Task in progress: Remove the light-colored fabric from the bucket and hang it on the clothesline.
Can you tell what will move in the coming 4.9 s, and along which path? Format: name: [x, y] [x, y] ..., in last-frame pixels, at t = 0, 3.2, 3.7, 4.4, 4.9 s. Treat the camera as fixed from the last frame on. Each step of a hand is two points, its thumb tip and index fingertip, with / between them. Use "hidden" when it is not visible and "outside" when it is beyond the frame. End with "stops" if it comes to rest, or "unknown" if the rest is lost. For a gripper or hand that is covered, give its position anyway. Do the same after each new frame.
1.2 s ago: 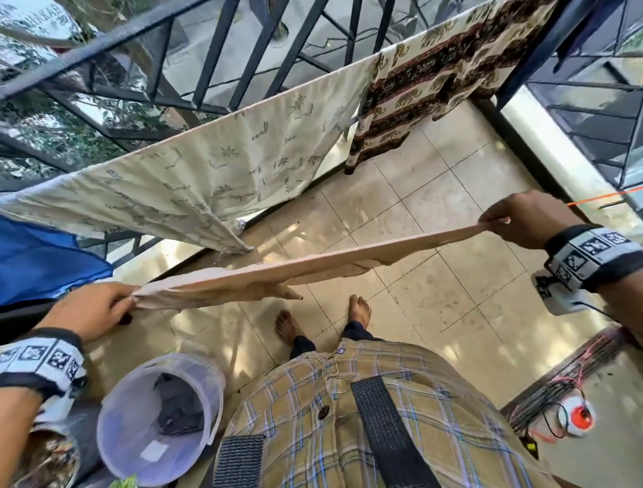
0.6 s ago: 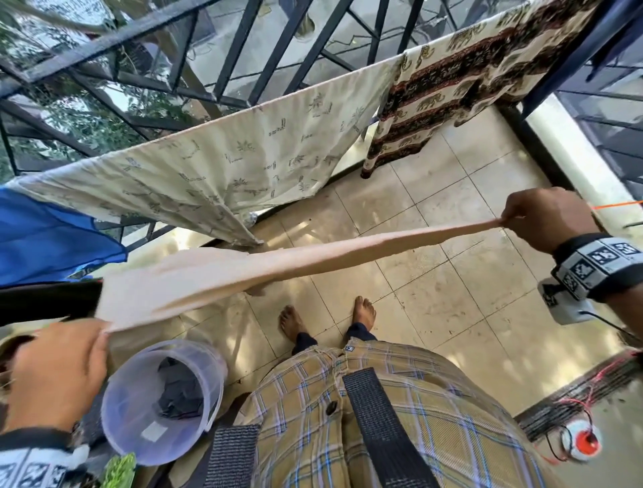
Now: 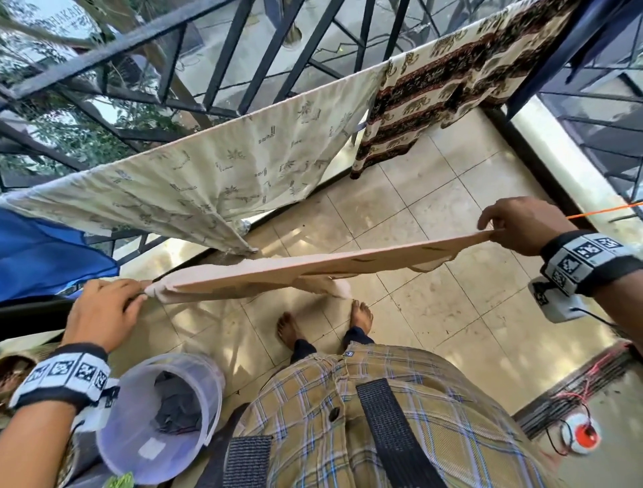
light peach fabric: [316, 269] [311, 260] [321, 272] [320, 259] [284, 259]
left hand: [137, 301]/[141, 290] [132, 286]/[120, 277] [120, 283]/[118, 296] [170, 292]/[157, 286] [190, 387]/[195, 375]
right hand: [497, 236]/[484, 231] [511, 222]/[509, 219] [539, 232]/[532, 228] [507, 215]/[503, 207] [296, 254]/[291, 251]

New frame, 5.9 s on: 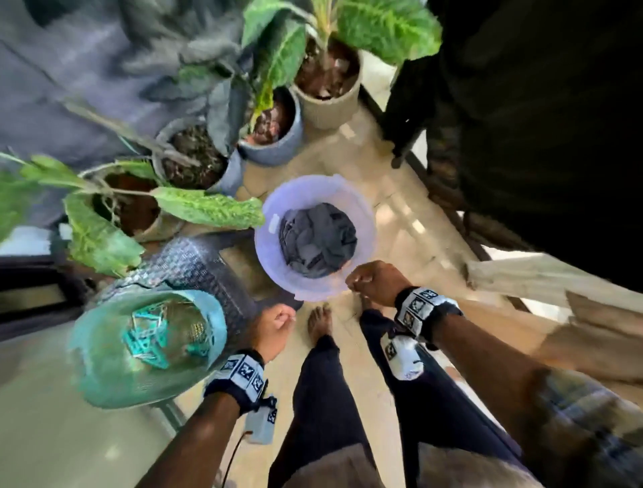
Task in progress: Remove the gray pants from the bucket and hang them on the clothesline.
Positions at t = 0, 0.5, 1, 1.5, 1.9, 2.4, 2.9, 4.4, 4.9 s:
gray pants: [318, 239] [307, 238] [307, 241] [311, 236] [322, 251] [338, 287] [326, 270] [314, 293] [279, 278]
left hand: [308, 309]/[296, 320] [286, 270]/[263, 258] [277, 256]/[253, 249] [285, 255]/[260, 244] [305, 246]/[301, 255] [316, 289]/[322, 285] [296, 277]/[323, 250] [272, 263]/[290, 249] [235, 318]/[286, 313]
right hand: [352, 286]/[349, 288] [323, 233]/[325, 235] [311, 231]/[329, 213] [309, 248]/[314, 248] [325, 282]/[342, 276] [366, 337]/[383, 329] [363, 262]/[353, 235] [387, 335]/[357, 326] [376, 255]/[384, 190]

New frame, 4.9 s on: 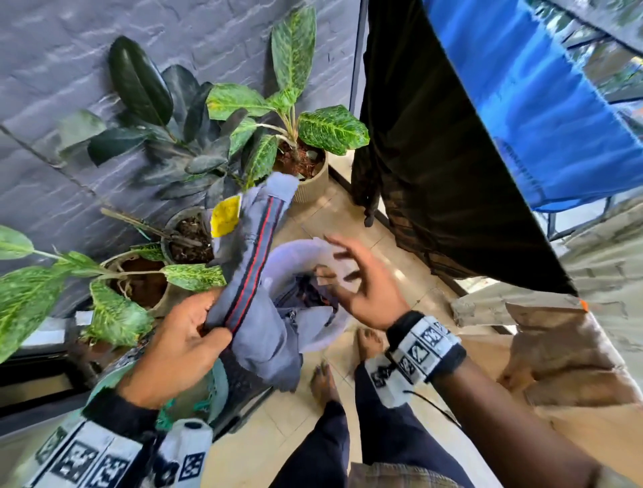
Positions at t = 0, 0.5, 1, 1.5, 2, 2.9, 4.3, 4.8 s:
gray pants: [259, 307] [268, 307] [336, 308] outside hidden hidden hidden hidden
left hand: [227, 335]/[259, 318] [206, 346]/[247, 307] [296, 146]/[282, 60] outside unknown
right hand: [330, 284]/[326, 237] [309, 232]/[305, 215] [308, 120]/[336, 106] [534, 400]/[567, 331] outside unknown

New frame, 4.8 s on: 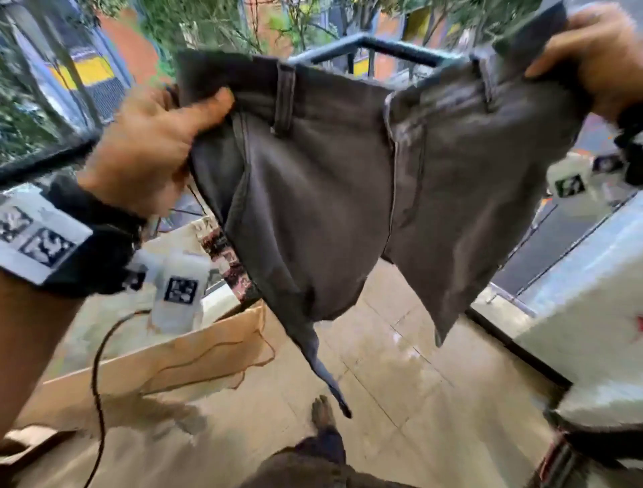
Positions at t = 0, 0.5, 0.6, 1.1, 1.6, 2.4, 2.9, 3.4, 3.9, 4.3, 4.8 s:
gray pants: hidden hidden hidden [371, 258] [381, 273] [371, 264] [362, 283] [361, 280] [367, 277] [370, 276] [374, 270]

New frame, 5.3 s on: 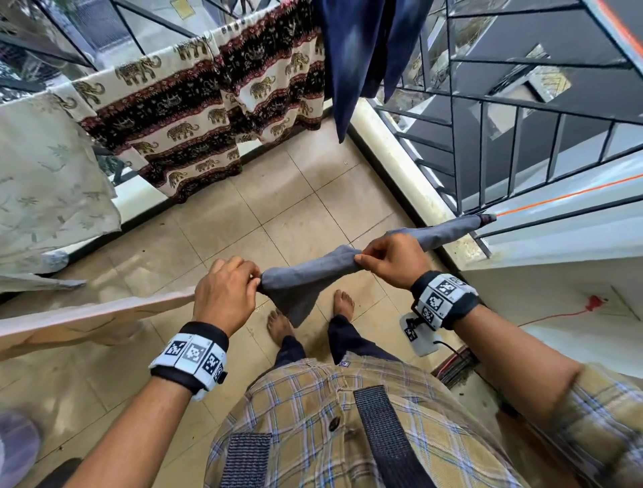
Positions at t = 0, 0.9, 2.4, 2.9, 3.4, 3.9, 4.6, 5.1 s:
light peach fabric: [65, 324] [65, 324] [65, 324] [65, 324] [65, 324] [65, 324] outside outside
gray pants: [352, 258] [346, 238] [327, 258] [310, 263] [194, 294] stops
left hand: [257, 279]/[256, 273] [195, 287]/[198, 274] [307, 257]/[314, 247] [264, 268]/[264, 257] [93, 333]/[80, 308] [3, 356]/outside outside outside
right hand: [356, 256]/[361, 263] [276, 259]/[269, 251] [393, 236]/[387, 231] [382, 240]/[376, 236] [230, 262]/[229, 252] [118, 290]/[109, 277] [14, 352]/[37, 313] outside

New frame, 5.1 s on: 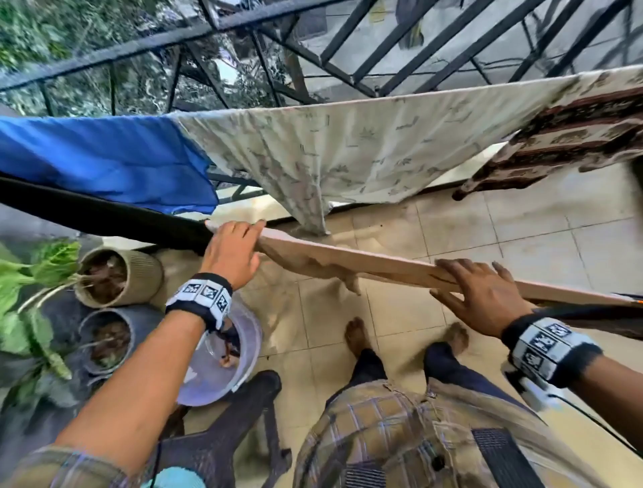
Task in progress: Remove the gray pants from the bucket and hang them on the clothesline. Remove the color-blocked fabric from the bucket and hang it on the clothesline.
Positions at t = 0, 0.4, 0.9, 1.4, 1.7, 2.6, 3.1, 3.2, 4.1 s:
light peach fabric: [372, 266] [391, 264] [403, 265] [557, 290] outside stops
gray pants: [608, 318] [608, 318] [608, 318] outside outside [595, 306] [574, 301] [580, 281] [580, 281]
left hand: [258, 260]/[261, 225] [323, 270]/[336, 236] [427, 290]/[436, 259] [593, 314]/[609, 279] [600, 324]/[604, 292] [629, 304]/[627, 297] [623, 305]/[621, 292] [606, 305]/[595, 295] outside
right hand: [434, 290]/[438, 263] [508, 287]/[520, 265] [621, 313]/[629, 291] outside [624, 325]/outside outside outside outside [257, 454]/[259, 450]

